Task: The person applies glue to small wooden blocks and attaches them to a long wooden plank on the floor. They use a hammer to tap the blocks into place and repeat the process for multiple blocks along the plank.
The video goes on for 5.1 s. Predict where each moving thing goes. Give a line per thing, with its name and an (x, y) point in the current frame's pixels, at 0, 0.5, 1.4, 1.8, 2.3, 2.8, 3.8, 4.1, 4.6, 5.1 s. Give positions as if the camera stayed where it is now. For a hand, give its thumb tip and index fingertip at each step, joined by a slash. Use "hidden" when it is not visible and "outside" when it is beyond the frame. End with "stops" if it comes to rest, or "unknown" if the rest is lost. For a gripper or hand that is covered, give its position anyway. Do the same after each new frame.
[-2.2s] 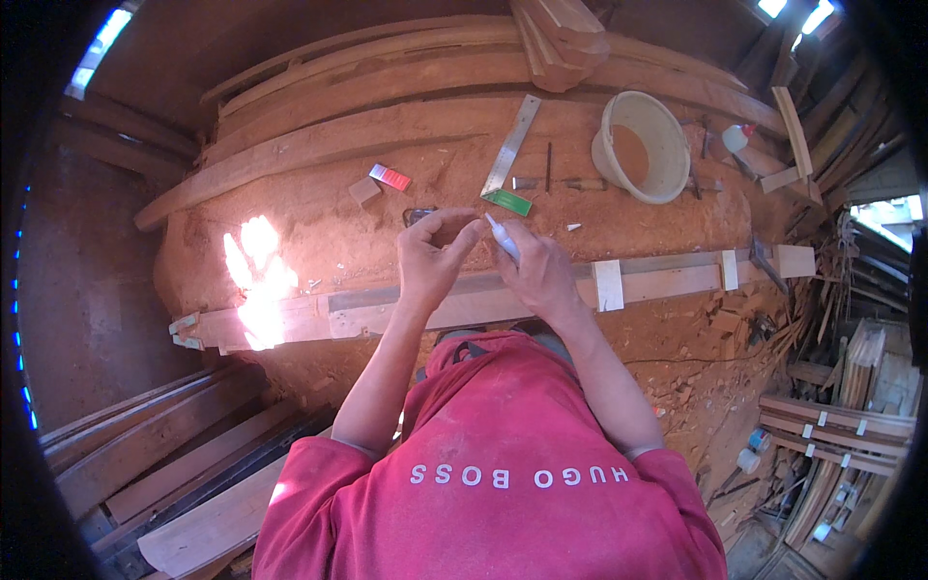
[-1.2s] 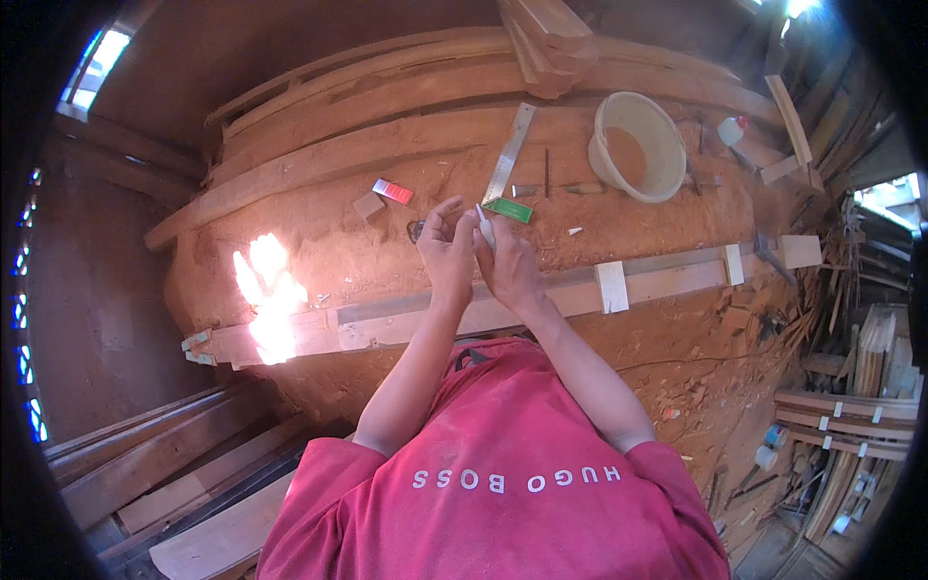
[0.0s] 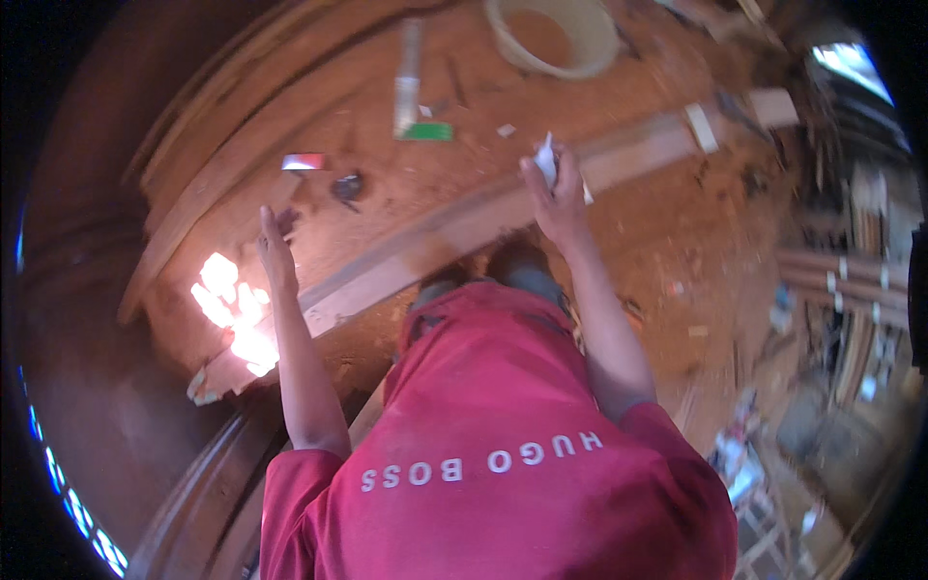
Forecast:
small white glue bottle: (545, 162) (624, 214) (591, 188) (589, 186) (590, 189) (595, 198) (598, 210) (599, 212) (581, 252) (544, 213)
left hand: (268, 210)/(292, 212) (527, 212)/(513, 179) (551, 206)/(540, 163) (549, 206)/(539, 162) (552, 207)/(540, 163) (554, 206)/(540, 164) (553, 205)/(539, 163) (553, 205)/(538, 163) (565, 198)/(558, 169) (565, 198)/(566, 158)
right hand: (528, 162)/(541, 150) (615, 217)/(617, 209) (593, 192)/(593, 185) (591, 191)/(591, 184) (592, 194)/(592, 188) (597, 202)/(597, 198) (601, 216)/(601, 211) (602, 217)/(602, 213) (583, 258)/(580, 259) (542, 216)/(543, 218)

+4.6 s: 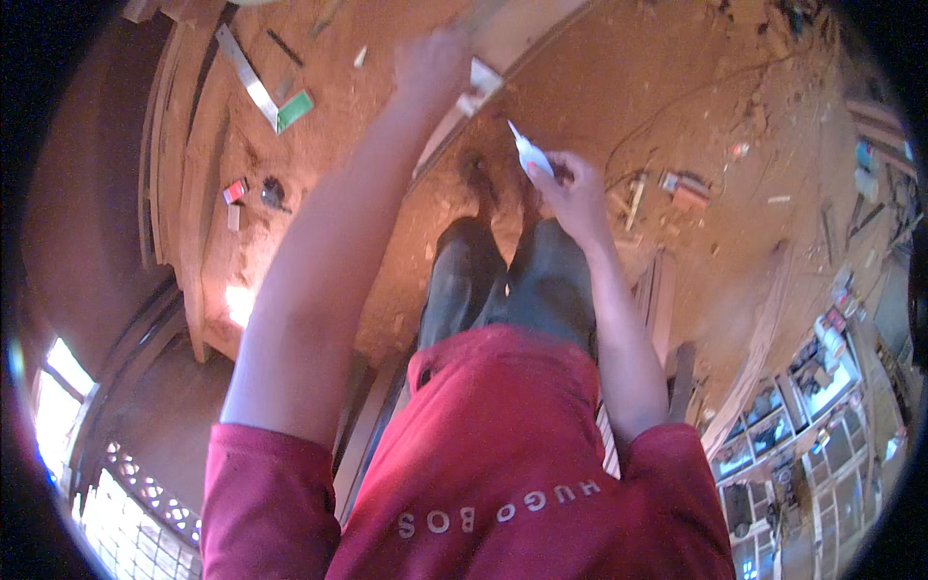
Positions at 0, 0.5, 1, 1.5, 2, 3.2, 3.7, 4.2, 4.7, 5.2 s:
small white glue bottle: (531, 155) (452, 125) (456, 124) (460, 123) (465, 126) (479, 136) (500, 167) (557, 195) (623, 113) (693, 33)
left hand: (478, 90)/(450, 58) (472, 91)/(452, 39) (469, 86)/(450, 34) (469, 86)/(453, 33) (469, 87)/(453, 33) (467, 88)/(444, 41) (469, 86)/(446, 45) (476, 89)/(456, 59) (470, 101)/(441, 78) (454, 120)/(424, 94)
right hand: (531, 165)/(537, 163) (447, 133)/(458, 130) (438, 120)/(451, 114) (443, 123)/(453, 117) (457, 130)/(472, 130) (471, 145)/(488, 141) (495, 180)/(508, 173) (547, 205)/(558, 201) (616, 124)/(625, 124) (690, 38)/(696, 40)

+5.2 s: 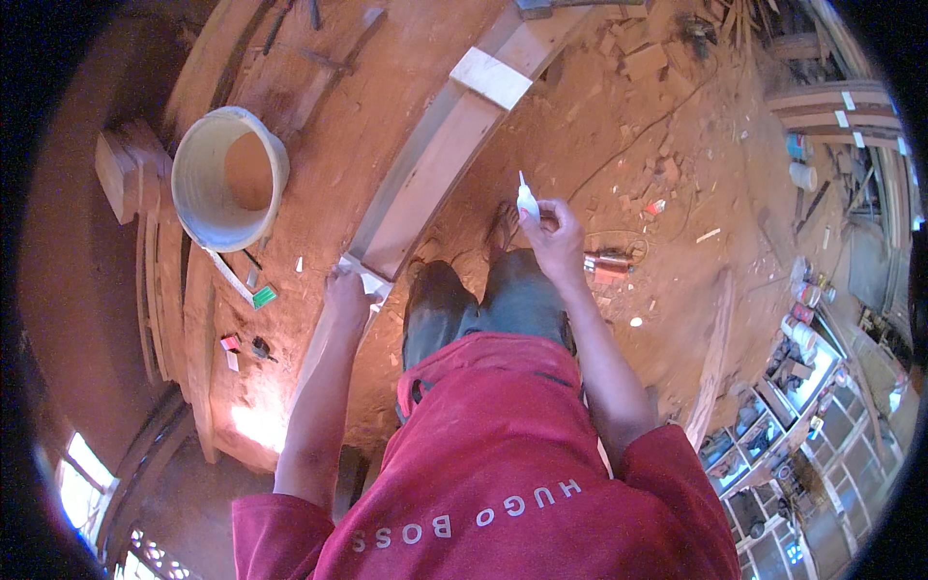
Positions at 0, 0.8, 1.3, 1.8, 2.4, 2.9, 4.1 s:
small white glue bottle: (528, 203) (630, 170) (636, 131) (632, 118) (630, 105) (578, 55) (543, 48)
left hand: (375, 302)/(351, 283) (501, 135)/(443, 81) (511, 114)/(458, 65) (511, 118)/(463, 69) (513, 119)/(463, 71) (499, 90)/(451, 67) (455, 60)/(435, 64)
right hand: (522, 213)/(533, 205) (630, 170)/(632, 173) (636, 126)/(640, 131) (632, 113)/(637, 117) (629, 99)/(634, 101) (582, 55)/(584, 46) (548, 47)/(547, 31)

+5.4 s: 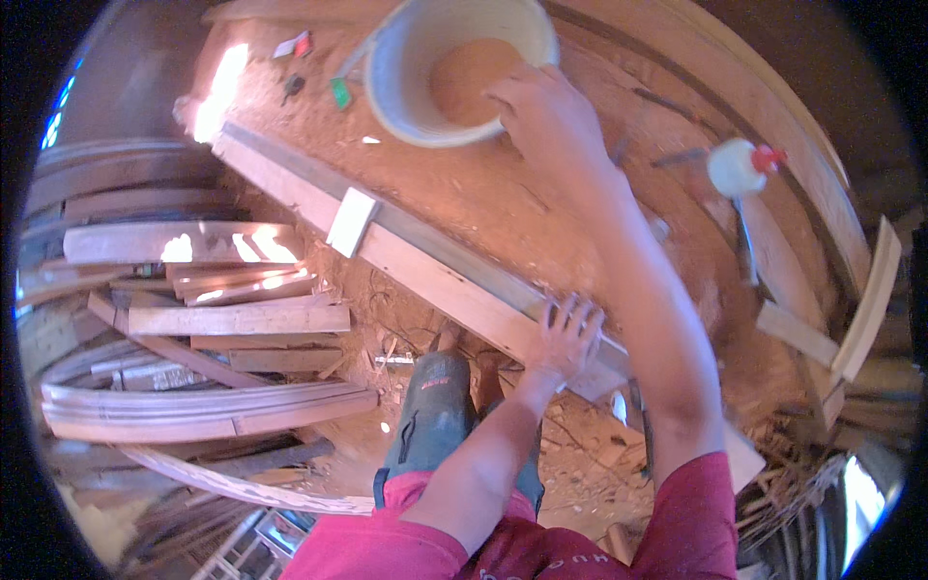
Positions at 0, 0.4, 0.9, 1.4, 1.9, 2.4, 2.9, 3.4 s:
left hand: (593, 339)/(592, 316) (606, 345)/(604, 313) (601, 347)/(602, 315) (592, 324)/(595, 303) stops
right hand: (508, 110)/(498, 100) (451, 91)/(453, 92) (444, 89)/(455, 80) (571, 407)/(574, 402) (542, 399)/(573, 379) (554, 403)/(572, 368) (552, 398)/(577, 361) (550, 398)/(588, 368)

